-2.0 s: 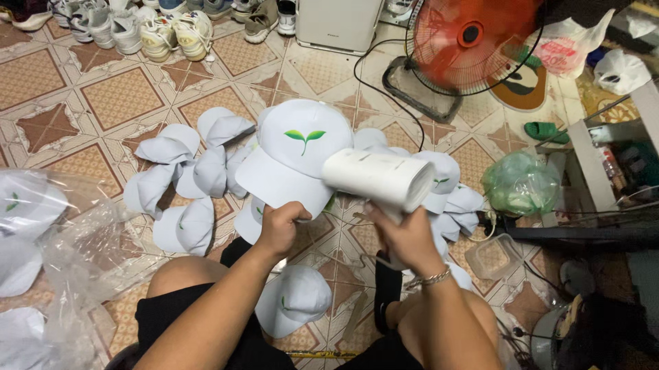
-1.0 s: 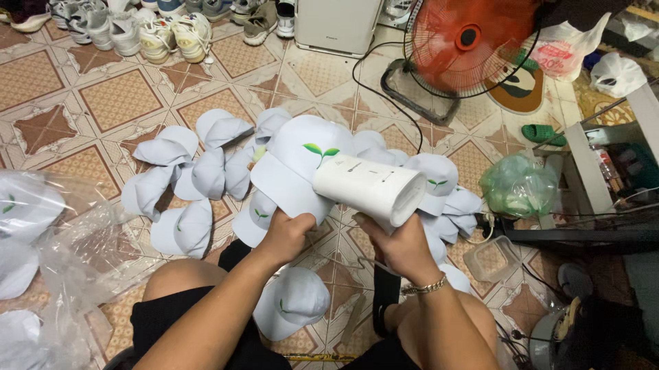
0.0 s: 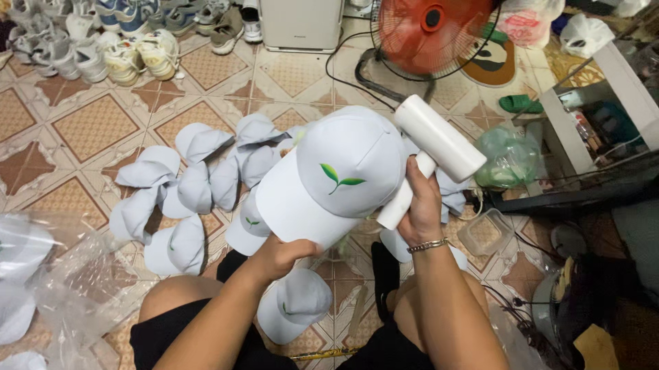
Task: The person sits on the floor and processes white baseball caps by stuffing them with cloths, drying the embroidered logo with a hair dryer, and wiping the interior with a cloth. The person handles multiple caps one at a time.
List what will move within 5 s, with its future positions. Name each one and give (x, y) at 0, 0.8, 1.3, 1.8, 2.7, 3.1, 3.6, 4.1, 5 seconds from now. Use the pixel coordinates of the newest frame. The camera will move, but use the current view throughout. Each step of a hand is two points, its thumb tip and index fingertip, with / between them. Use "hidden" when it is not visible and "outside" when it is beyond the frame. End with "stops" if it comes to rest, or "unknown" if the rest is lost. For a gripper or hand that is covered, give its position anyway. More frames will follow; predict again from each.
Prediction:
white baseball cap with green sprout logo: (335, 177) (332, 200) (282, 149) (279, 153) (290, 145) (340, 166) (330, 176) (320, 189) (289, 176)
white handheld dryer/steamer: (436, 144) (425, 147) (414, 157) (359, 181) (398, 158) (425, 152) (413, 162) (401, 161) (354, 177)
green plush cloth stuffing: hidden (281, 165) (229, 156) (237, 155) (243, 147) (282, 159) (277, 170) (310, 133) (250, 154)
left hand: (313, 247)/(320, 227) (292, 213)/(309, 198) (279, 189)/(281, 176) (277, 184)/(279, 181) (280, 193)/(280, 187) (299, 217)/(284, 187) (293, 187)/(275, 167) (276, 186)/(280, 187) (272, 183)/(271, 193)
right hand: (415, 159)/(406, 149) (398, 169)/(390, 165) (389, 176)/(387, 174) (347, 207)/(350, 203) (374, 178)/(378, 177) (397, 166)/(390, 167) (370, 189)/(383, 175) (368, 192)/(374, 181) (338, 205)/(342, 183)

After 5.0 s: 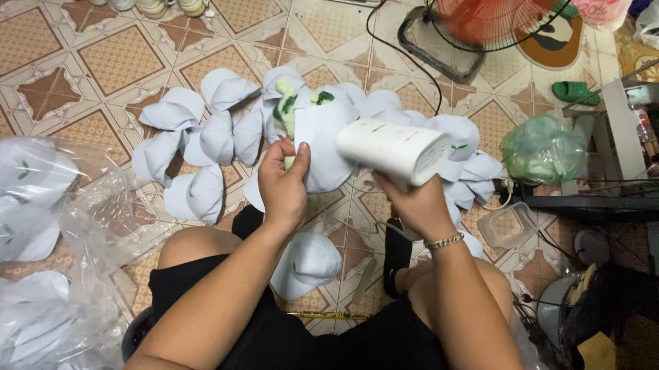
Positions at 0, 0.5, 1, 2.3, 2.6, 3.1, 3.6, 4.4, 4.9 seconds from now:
white baseball cap with green sprout logo: (323, 141) (319, 139) (319, 136) (323, 147) (323, 147) (322, 150) (319, 154) (321, 157) (315, 145)
white handheld dryer/steamer: (394, 152) (381, 167) (376, 169) (406, 156) (409, 152) (409, 154) (400, 165) (398, 163) (385, 173)
green plush cloth stuffing: (286, 111) (288, 111) (287, 107) (301, 97) (301, 96) (306, 99) (306, 102) (307, 104) (302, 98)
left hand: (305, 146)/(302, 157) (305, 148)/(300, 161) (304, 148)/(301, 161) (294, 147)/(290, 160) (291, 146)/(286, 161) (292, 146)/(287, 161) (291, 143)/(288, 157) (290, 144)/(287, 157) (286, 140)/(284, 156)
right hand: (372, 180)/(380, 157) (364, 196)/(374, 167) (363, 200)/(372, 173) (388, 185)/(396, 172) (391, 182)/(400, 175) (392, 186)/(399, 177) (387, 197)/(392, 173) (385, 194)/(389, 170) (377, 202)/(382, 172)

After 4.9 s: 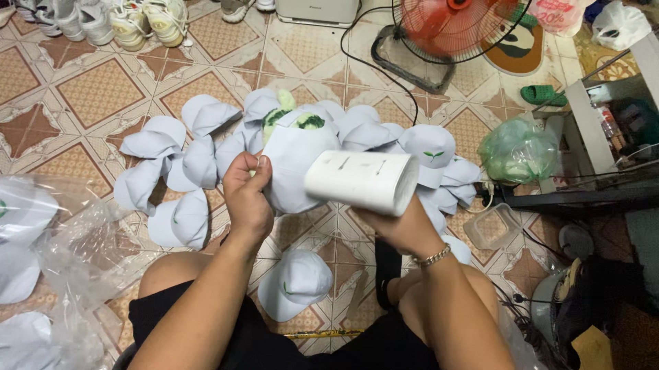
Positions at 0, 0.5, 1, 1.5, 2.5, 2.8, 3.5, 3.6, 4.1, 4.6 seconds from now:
white baseball cap with green sprout logo: (295, 159) (309, 142) (319, 138) (375, 231) (302, 143) (299, 144) (282, 125) (283, 125) (290, 129) (289, 128)
white handheld dryer/steamer: (364, 182) (433, 144) (421, 156) (471, 132) (407, 158) (395, 160) (372, 171) (376, 169) (390, 162) (381, 167)
green plush cloth stuffing: (278, 115) (287, 90) (271, 91) (321, 207) (269, 171) (283, 177) (274, 169) stops
left hand: (266, 157)/(265, 172) (243, 157)/(255, 151) (249, 160)/(270, 135) (258, 175)/(335, 193) (310, 173)/(288, 143) (320, 183)/(301, 150) (314, 177)/(288, 152) (315, 178)/(288, 154) (317, 184)/(291, 160) (317, 184)/(298, 165)
right hand: (357, 210)/(360, 181) (398, 154)/(404, 158) (386, 166)/(385, 163) (423, 168)/(437, 152) (382, 187)/(391, 179) (373, 189)/(382, 182) (360, 206)/(367, 195) (364, 203)/(369, 194) (368, 199)/(375, 195) (366, 204)/(374, 197)

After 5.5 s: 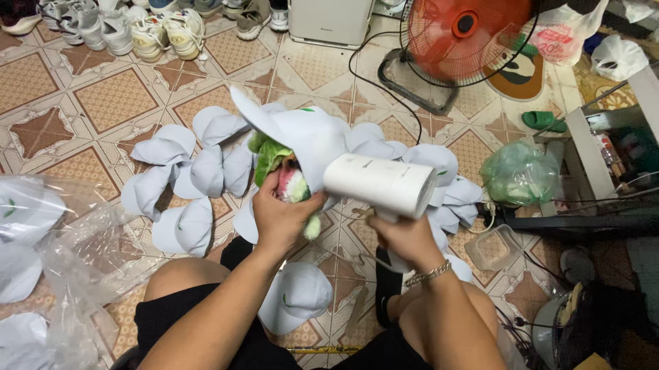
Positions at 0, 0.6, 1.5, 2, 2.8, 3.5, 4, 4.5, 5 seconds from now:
white baseball cap with green sprout logo: (301, 142) (306, 144) (307, 147) (310, 145) (310, 142) (351, 173) (359, 211) (342, 177) (305, 152)
white handheld dryer/steamer: (380, 186) (387, 182) (392, 181) (400, 175) (425, 167) (453, 172) (450, 157) (454, 158) (394, 176)
green plush cloth stuffing: (286, 177) (287, 179) (286, 179) (286, 175) (287, 183) (315, 163) (334, 150) (292, 154) (252, 158)
left hand: (324, 195)/(304, 176) (324, 196)/(306, 173) (320, 192)/(306, 167) (324, 193)/(306, 172) (329, 202)/(292, 164) (286, 251)/(310, 180) (249, 238)/(316, 207) (302, 232)/(328, 197) (312, 213)/(319, 186)
right hand: (372, 218)/(380, 207) (375, 217)/(382, 204) (381, 214)/(388, 204) (381, 209)/(386, 201) (390, 186)/(396, 190) (435, 186)/(404, 170) (426, 177)/(403, 171) (423, 163)/(422, 171) (370, 211)/(377, 205)

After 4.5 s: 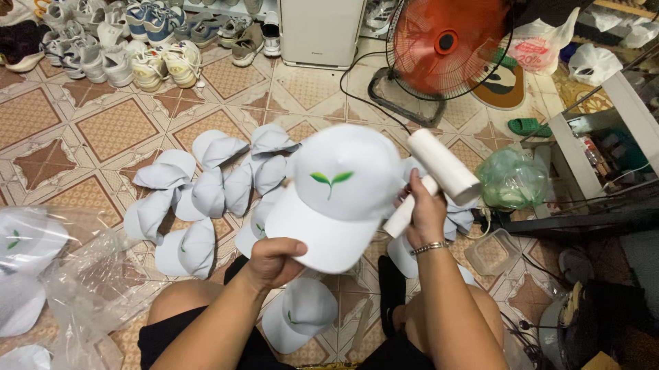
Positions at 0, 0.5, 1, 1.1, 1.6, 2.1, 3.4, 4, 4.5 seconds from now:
white baseball cap with green sprout logo: (335, 193) (299, 172) (297, 177) (303, 176) (321, 185) (330, 199) (293, 185) (291, 180) (278, 178)
white handheld dryer/steamer: (441, 170) (385, 190) (380, 200) (393, 189) (436, 174) (422, 181) (368, 215) (376, 203) (360, 211)
green plush cloth stuffing: (287, 174) (248, 180) (248, 182) (251, 179) hidden hidden (248, 236) (247, 234) (257, 247)
left hand: (299, 248)/(323, 213) (308, 229)/(314, 203) (310, 234)/(316, 208) (310, 237)/(316, 209) (294, 233)/(309, 209) (308, 230)/(324, 212) (290, 229)/(303, 224) (292, 232)/(298, 232) (293, 236)/(300, 232)
right hand: (412, 175)/(412, 184) (364, 224)/(370, 219) (367, 233)/(374, 221) (373, 224)/(380, 218) (401, 190)/(404, 192) (386, 197)/(395, 183) (369, 241)/(371, 217) (368, 236)/(371, 217) (347, 241)/(353, 241)

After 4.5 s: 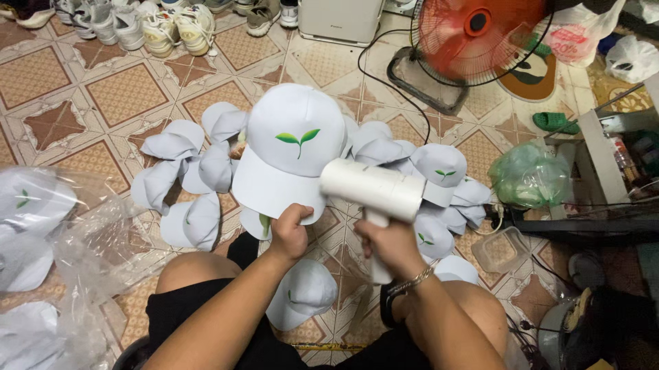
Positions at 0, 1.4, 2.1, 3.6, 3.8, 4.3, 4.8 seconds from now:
white baseball cap with green sprout logo: (290, 152) (305, 157) (307, 159) (308, 169) (316, 169) (369, 169) (366, 163)
white handheld dryer/steamer: (373, 192) (397, 171) (397, 173) (382, 193) (426, 159) (474, 159) (472, 161)
green plush cloth stuffing: (265, 222) (269, 212) (264, 210) (263, 207) (266, 211) (347, 111) (269, 161)
left hand: (302, 213)/(309, 210) (316, 218)/(322, 216) (314, 219)/(318, 219) (313, 226)/(311, 227) (311, 228)/(308, 228) (323, 238)/(334, 223) (323, 216)/(311, 180)
right hand: (358, 223)/(364, 223) (378, 206)/(382, 210) (381, 210)/(387, 203) (384, 222)/(389, 197) (411, 190)/(422, 177) (441, 169)/(419, 155) (438, 171)/(418, 155)

